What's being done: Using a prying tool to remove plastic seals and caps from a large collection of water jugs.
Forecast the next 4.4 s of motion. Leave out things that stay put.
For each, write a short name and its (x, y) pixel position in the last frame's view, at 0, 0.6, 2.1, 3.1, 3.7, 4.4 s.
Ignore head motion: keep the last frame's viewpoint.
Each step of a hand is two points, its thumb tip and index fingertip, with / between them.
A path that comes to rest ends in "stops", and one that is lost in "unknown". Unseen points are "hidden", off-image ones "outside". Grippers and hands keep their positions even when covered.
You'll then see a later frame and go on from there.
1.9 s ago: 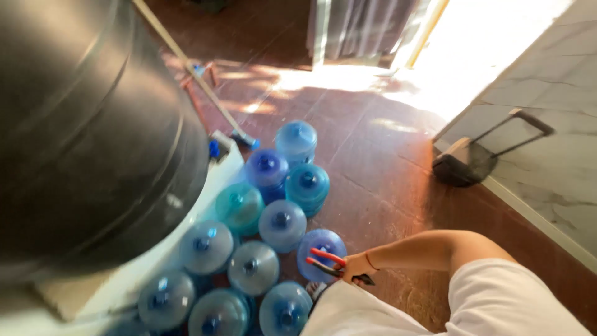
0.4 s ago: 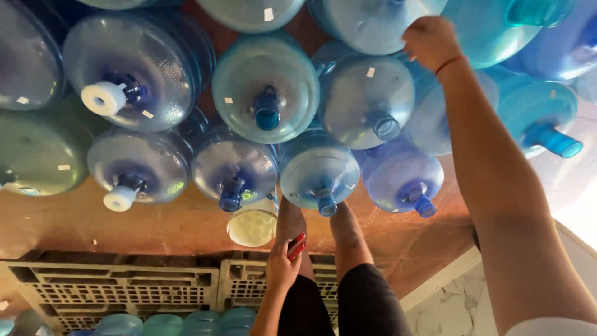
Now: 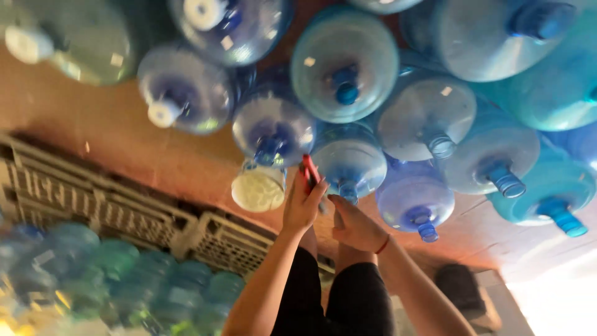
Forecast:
red and black pliers: (312, 175) (188, 118) (161, 110) (240, 150) outside (255, 31)
white jug cap: (162, 114) (162, 114) (163, 113) (227, 139) hidden hidden
white jug cap: (203, 10) (203, 10) (203, 10) (203, 10) (203, 10) (251, 13)
left hand: (326, 182)/(315, 166) (202, 140)/(177, 129) (215, 105)/(190, 90) (184, 147)/(182, 135) (264, 21)/outside (271, 35)/outside
right hand: (333, 232)/(328, 196) (204, 133)/(211, 135) (167, 119)/(180, 111) (240, 150)/(233, 143) (219, 11)/(232, 22) (255, 44)/(262, 51)

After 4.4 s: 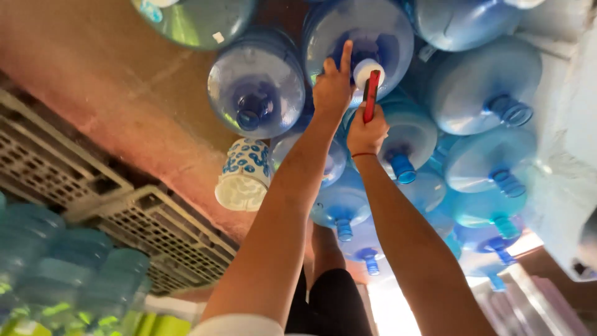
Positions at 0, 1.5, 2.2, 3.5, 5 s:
red and black pliers: (370, 95) (326, 296) (343, 277) (375, 204) (399, 144)
white jug cap: (368, 74) (250, 283) hidden hidden hidden
white jug cap: (524, 3) hidden hidden hidden (413, 106)
left hand: (356, 85)/(348, 42) (247, 279)/(258, 267) (234, 274)/(227, 265) (258, 156)/(256, 140) unknown
right hand: (365, 106)/(363, 111) (325, 307)/(329, 302) (337, 285)/(342, 285) (365, 211)/(364, 212) (396, 132)/(395, 133)

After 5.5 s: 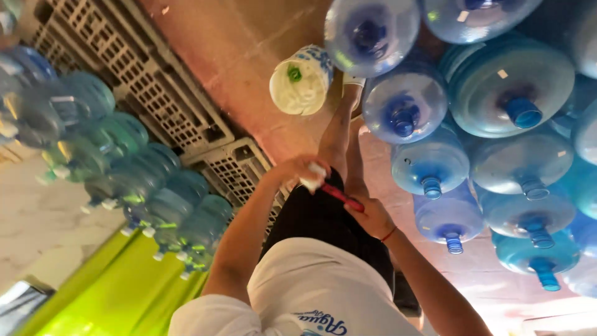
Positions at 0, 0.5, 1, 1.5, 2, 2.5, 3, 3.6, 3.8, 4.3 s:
red and black pliers: (340, 195) (448, 185) (383, 151) outside outside outside outside (302, 36) outside outside
left hand: (322, 174)/(327, 162) (259, 149)/(244, 140) (269, 147)/(262, 137) outside outside outside outside outside outside outside
right hand: (346, 202)/(349, 194) (438, 192)/(443, 202) (375, 163)/(382, 179) outside outside/(311, 1) outside outside (301, 50)/(307, 71) outside outside

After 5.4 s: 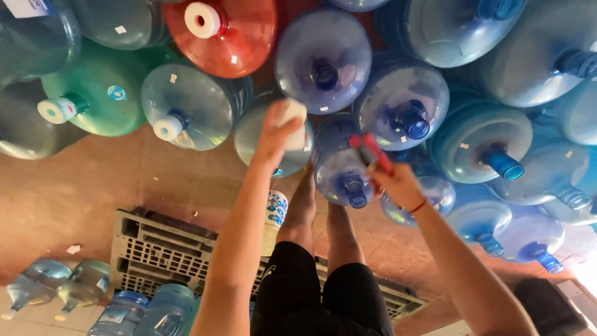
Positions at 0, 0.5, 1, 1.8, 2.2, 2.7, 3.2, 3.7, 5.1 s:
red and black pliers: (374, 155) outside outside (420, 150) (405, 259) (380, 283) (338, 305) (400, 276) (214, 134)
white jug cap: hidden hidden hidden hidden (358, 312) (295, 299) hidden hidden hidden
white jug cap: (293, 117) hidden hidden hidden (365, 292) (286, 295) hidden hidden hidden
white jug cap: hidden hidden outside (410, 120) (374, 252) (280, 283) hidden hidden hidden
white jug cap: (167, 128) (167, 128) (167, 128) (167, 128) hidden hidden hidden hidden (210, 119)
right hand: (371, 168)/(375, 183) outside outside (405, 144)/(404, 156) (400, 265)/(405, 269) (385, 295)/(397, 289) (343, 317)/(354, 311) (398, 286)/(408, 287) (209, 145)/(224, 150)

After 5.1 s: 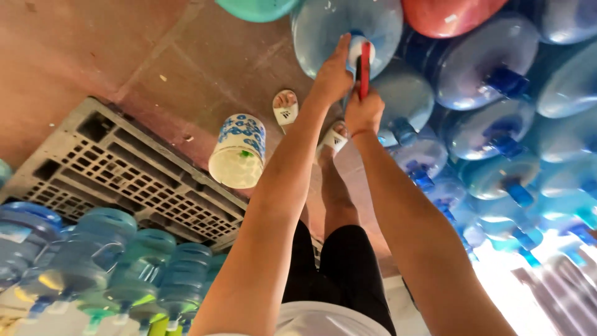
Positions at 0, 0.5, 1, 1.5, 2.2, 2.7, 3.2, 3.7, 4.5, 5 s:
red and black pliers: (363, 72) (345, 151) (365, 208) (448, 132) (467, 6) outside (439, 66) (373, 223) (462, 194) (448, 193)
white jug cap: (361, 52) (339, 126) (240, 173) hidden hidden hidden hidden hidden hidden hidden
white jug cap: hidden hidden hidden hidden outside outside (436, 34) (288, 190) hidden hidden
left hand: (341, 73)/(346, 32) (333, 125)/(323, 101) (235, 196)/(221, 200) (321, 152)/(303, 134) (442, 17)/outside (409, 22)/outside (425, 29)/outside (296, 185)/(279, 182) (293, 269)/(286, 262) outside
right hand: (356, 83)/(356, 93) (338, 146)/(340, 148) (364, 215)/(371, 218) (433, 137)/(431, 155) (464, 13)/(441, 39) (465, 6)/(447, 26) (434, 63)/(428, 71) (375, 228)/(378, 219) (448, 193)/(444, 204) (440, 193)/(440, 204)

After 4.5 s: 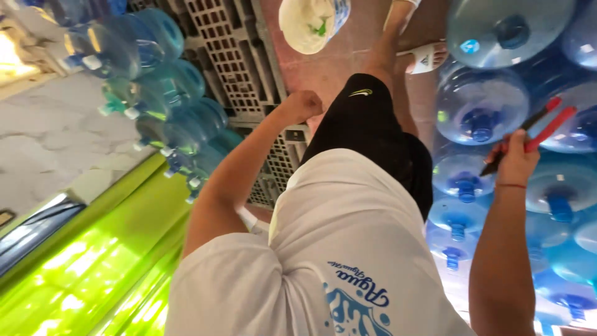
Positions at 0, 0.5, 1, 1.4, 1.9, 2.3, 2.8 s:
red and black pliers: (536, 133) (514, 137) (548, 62) outside outside outside outside
left hand: (318, 111)/(316, 103) (287, 193)/(288, 204) (290, 117)/(290, 109) outside outside outside outside
right hand: (520, 127)/(506, 138) (505, 135)/(495, 147) (535, 67)/(520, 86) outside outside outside outside

